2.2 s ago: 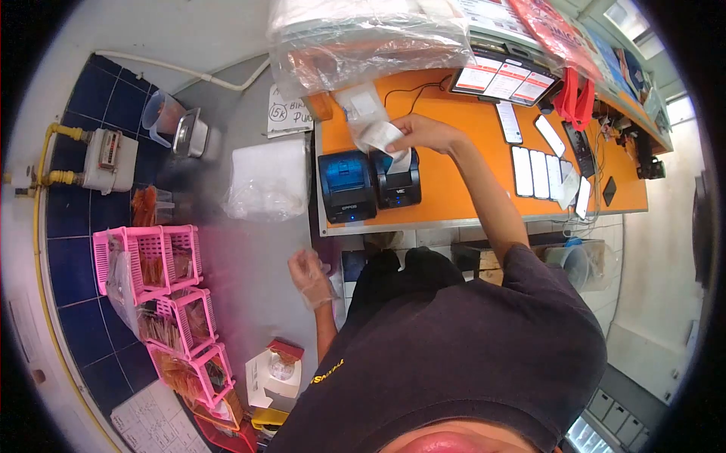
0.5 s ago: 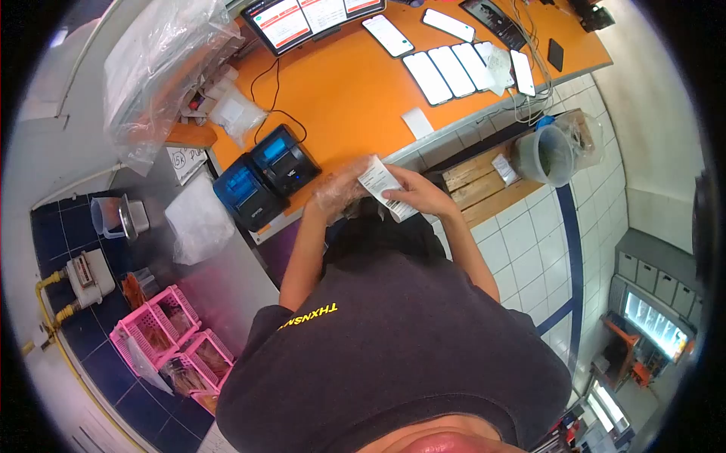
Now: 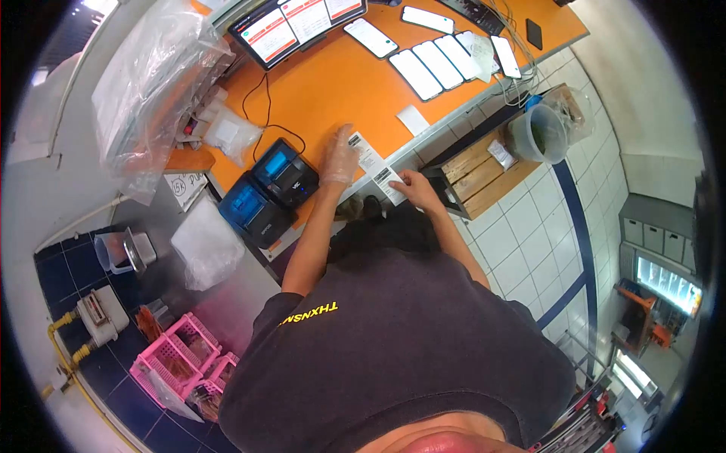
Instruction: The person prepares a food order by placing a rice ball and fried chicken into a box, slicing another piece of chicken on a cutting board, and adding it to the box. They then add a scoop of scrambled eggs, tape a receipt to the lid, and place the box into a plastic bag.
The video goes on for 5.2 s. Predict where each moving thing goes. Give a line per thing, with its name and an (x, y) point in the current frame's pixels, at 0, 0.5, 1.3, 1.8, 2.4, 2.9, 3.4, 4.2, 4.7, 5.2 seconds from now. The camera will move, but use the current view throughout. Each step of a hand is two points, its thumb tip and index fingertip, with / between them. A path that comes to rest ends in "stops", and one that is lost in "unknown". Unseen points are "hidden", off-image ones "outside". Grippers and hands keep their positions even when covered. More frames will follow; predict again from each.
long white printed receipt: (386, 181) (390, 184) (409, 174) (389, 168) (400, 174) (399, 174) (387, 197) (381, 154) (386, 154) (403, 151)
short white printed receipt: hidden hidden (367, 158) (363, 151) (370, 145) (371, 142) (375, 146) (364, 140) (366, 143) (374, 149)
left hand: (359, 149)/(350, 128) (380, 169)/(379, 155) (370, 173)/(362, 153) (373, 174)/(384, 156) (391, 167)/(379, 143) (385, 160)/(387, 141) (384, 160)/(385, 142) (376, 164)/(372, 149) (377, 161)/(373, 142) (372, 147)/(368, 131)
right hand: (391, 182)/(395, 180) (396, 180)/(396, 184) (418, 170)/(412, 169) (390, 156)/(405, 144) (404, 169)/(406, 167) (405, 165)/(404, 166) (392, 184)/(392, 188) (387, 141)/(393, 138) (391, 143)/(398, 141) (410, 141)/(411, 139)

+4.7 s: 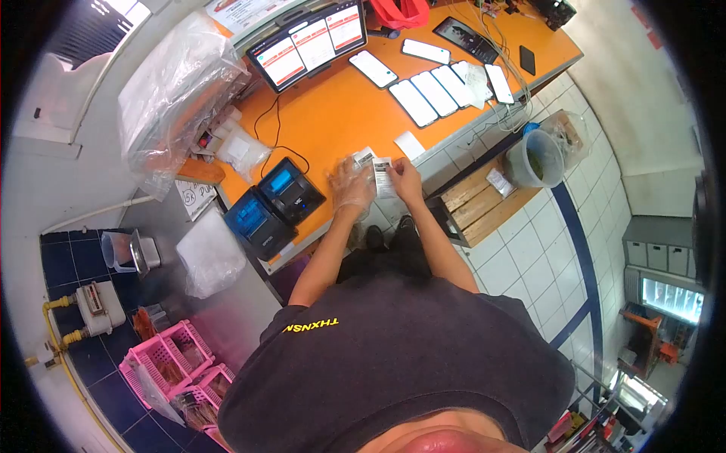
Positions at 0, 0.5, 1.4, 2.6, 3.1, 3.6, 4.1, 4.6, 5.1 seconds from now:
long white printed receipt: (383, 177) (400, 174) (384, 178) (443, 406) (424, 432) (386, 427) (368, 417) stops
short white printed receipt: (364, 164) (372, 170) (366, 178) (447, 412) (426, 437) (385, 431) (364, 421) stops
left hand: (374, 181)/(371, 164) (370, 168)/(366, 153) (361, 177)/(346, 159) (451, 419)/(441, 415) (432, 442)/(421, 446) (386, 436)/(375, 441) (366, 450)/outside stops
right hand: (388, 165)/(395, 164) (406, 164)/(407, 162) (366, 175)/(368, 173) (445, 414)/(439, 411) (428, 436)/(419, 433) (389, 432)/(379, 427) (363, 423)/(355, 415) stops

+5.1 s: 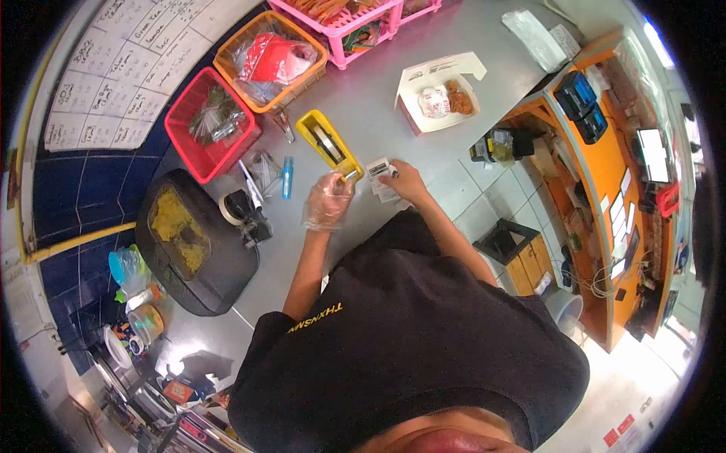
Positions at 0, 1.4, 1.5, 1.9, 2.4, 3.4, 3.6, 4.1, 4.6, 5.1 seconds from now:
long white printed receipt: (389, 181) (388, 174) (388, 176) (389, 172) (378, 167) (385, 181) (385, 181) (388, 183) (380, 185) (383, 185)
short white printed receipt: (381, 179) (380, 171) (379, 172) (381, 169) (370, 167) (377, 177) (377, 177) (382, 180) (373, 183) (373, 184)
left hand: (351, 181)/(342, 172) (323, 106)/(315, 116) (324, 108)/(314, 118) (317, 106)/(310, 114) stops
right hand: (380, 175)/(385, 164) (378, 174)/(379, 164) (378, 171)/(381, 160) (381, 167)/(387, 158) (371, 161)/(378, 149) (380, 172)/(378, 163) (383, 174)/(381, 164) (389, 174)/(384, 154) (380, 180)/(372, 168) (380, 180)/(377, 170)

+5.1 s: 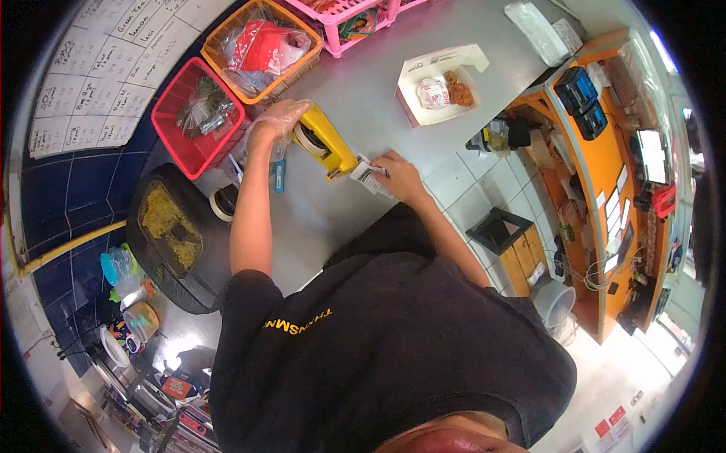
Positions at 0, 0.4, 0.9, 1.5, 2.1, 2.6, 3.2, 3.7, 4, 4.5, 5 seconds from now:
long white printed receipt: (379, 179) (381, 166) (378, 165) (378, 163) (394, 164) (453, 182) (533, 192) (577, 190) (586, 183) (555, 133) (501, 104)
left hand: (308, 102)/(303, 104) (310, 103)/(306, 104) (310, 99)/(304, 103) (315, 96)/(306, 99) (314, 99)/(303, 105) (326, 95)/(310, 110) (425, 87)/(396, 79) (579, 179)/(569, 169) (586, 173)/(579, 155) (555, 124)/(540, 97) (496, 88)/(477, 65)
right hand: (376, 174)/(373, 163) (380, 158)/(383, 149) (372, 163)/(379, 146) (369, 162)/(379, 145) (381, 165)/(388, 149) (454, 177)/(460, 173) (540, 179)/(540, 170) (588, 173)/(590, 162) (594, 165)/(598, 155) (565, 135)/(557, 121) (513, 112)/(504, 112)

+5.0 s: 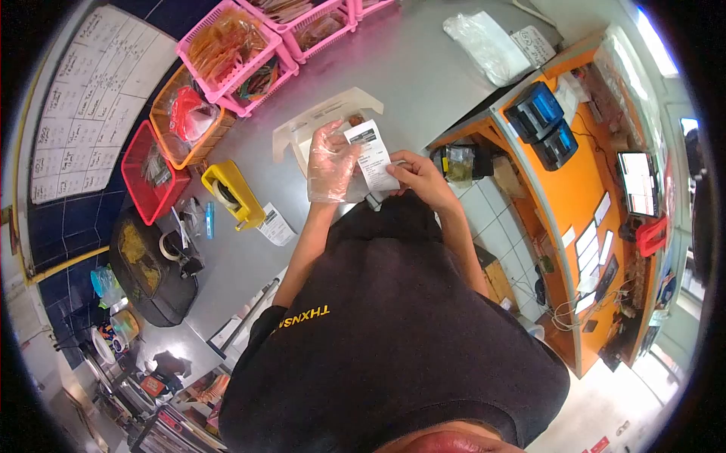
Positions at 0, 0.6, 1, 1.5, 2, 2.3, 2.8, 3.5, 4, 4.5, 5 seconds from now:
long white printed receipt: (372, 159) (357, 148) (372, 152) (387, 161) (371, 148) (373, 151) (384, 159) (410, 173) (407, 148) (345, 141) (356, 154)
left hand: (361, 143)/(341, 119) (347, 141)/(329, 116) (365, 144)/(352, 117) (373, 148)/(363, 120) (354, 136)/(343, 112) (354, 137)/(343, 114) (378, 157)/(371, 132) (400, 156)/(396, 134) (336, 136)/(326, 124) (319, 145)/(325, 143) (334, 147)/(332, 147)
right hand: (390, 165)/(384, 164) (365, 148)/(359, 148) (379, 149)/(378, 144) (390, 148)/(388, 145) (394, 153)/(390, 148) (402, 153)/(400, 152) (410, 166)/(411, 169) (420, 160)/(418, 157) (417, 133)/(415, 135) (352, 120)/(351, 123) (394, 123)/(391, 125)

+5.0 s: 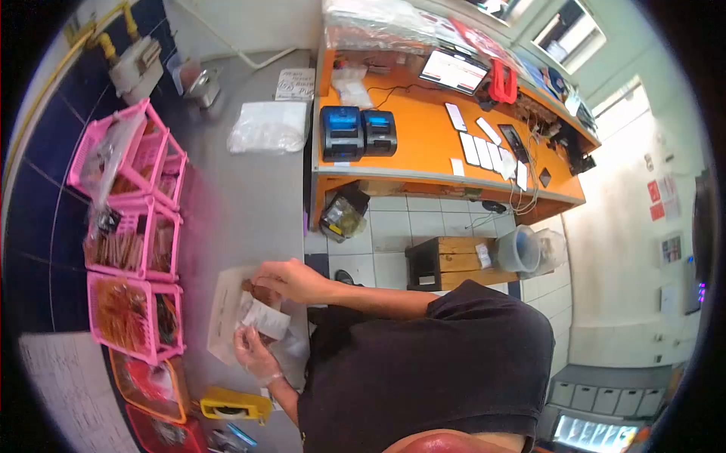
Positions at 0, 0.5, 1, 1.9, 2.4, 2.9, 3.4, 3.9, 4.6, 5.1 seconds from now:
long white printed receipt: (264, 317) (268, 315) (263, 254) (324, 139) (302, 170) (255, 259) (243, 325) (239, 340) (241, 336) (244, 314)
orange sauce packet: hidden hidden hidden hidden (133, 260) (240, 325) (239, 331) stops
left hand: (249, 326)/(249, 324) (253, 318)/(254, 313) (183, 271)/(179, 267) (81, 151)/(79, 154) (116, 265)/(110, 262) (247, 340)/(237, 331) (237, 364)/(228, 358) (196, 410)/(190, 407) (186, 443)/(183, 442) (197, 442)/(199, 444)
right hand: (260, 279)/(261, 279) (272, 290)/(288, 291) (263, 251)/(261, 250) (328, 136)/(331, 139) (301, 163)/(298, 166) (251, 241)/(251, 250) (231, 304)/(231, 312) (225, 322)/(227, 328) (228, 319)/(230, 326) (234, 295)/(235, 301)

